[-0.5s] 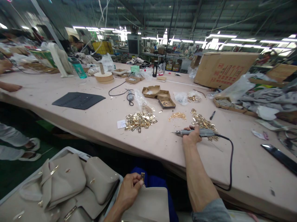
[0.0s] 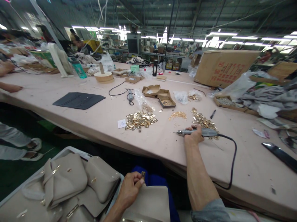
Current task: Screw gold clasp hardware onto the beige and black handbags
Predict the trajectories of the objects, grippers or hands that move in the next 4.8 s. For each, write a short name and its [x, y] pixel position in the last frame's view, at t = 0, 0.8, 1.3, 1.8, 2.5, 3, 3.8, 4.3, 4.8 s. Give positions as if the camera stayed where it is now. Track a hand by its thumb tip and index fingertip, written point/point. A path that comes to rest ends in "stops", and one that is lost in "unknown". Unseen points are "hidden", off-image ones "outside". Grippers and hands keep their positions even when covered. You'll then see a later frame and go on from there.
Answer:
grey corded electric screwdriver: [200, 133] [205, 133] [199, 131] [199, 131] [205, 147] [168, 183] [157, 184] [149, 181] [144, 182]
beige handbag with gold clasp: [148, 204] [148, 205] [147, 204] [148, 205] [147, 217] outside outside stops
left hand: [145, 180]/[144, 184] [143, 179]/[144, 184] [142, 178]/[143, 183] [142, 179]/[143, 184] [141, 183]/[144, 186] [138, 188]/[141, 187] [138, 188]/[141, 186] [137, 190]/[141, 189] [140, 189]/[141, 193]
right hand: [198, 124]/[198, 128] [202, 124]/[199, 128] [188, 124]/[189, 127] [188, 124]/[189, 127] [195, 139]/[190, 142] [158, 175]/[157, 177] [143, 178]/[143, 182] [132, 181]/[136, 189] [127, 192]/[133, 195]

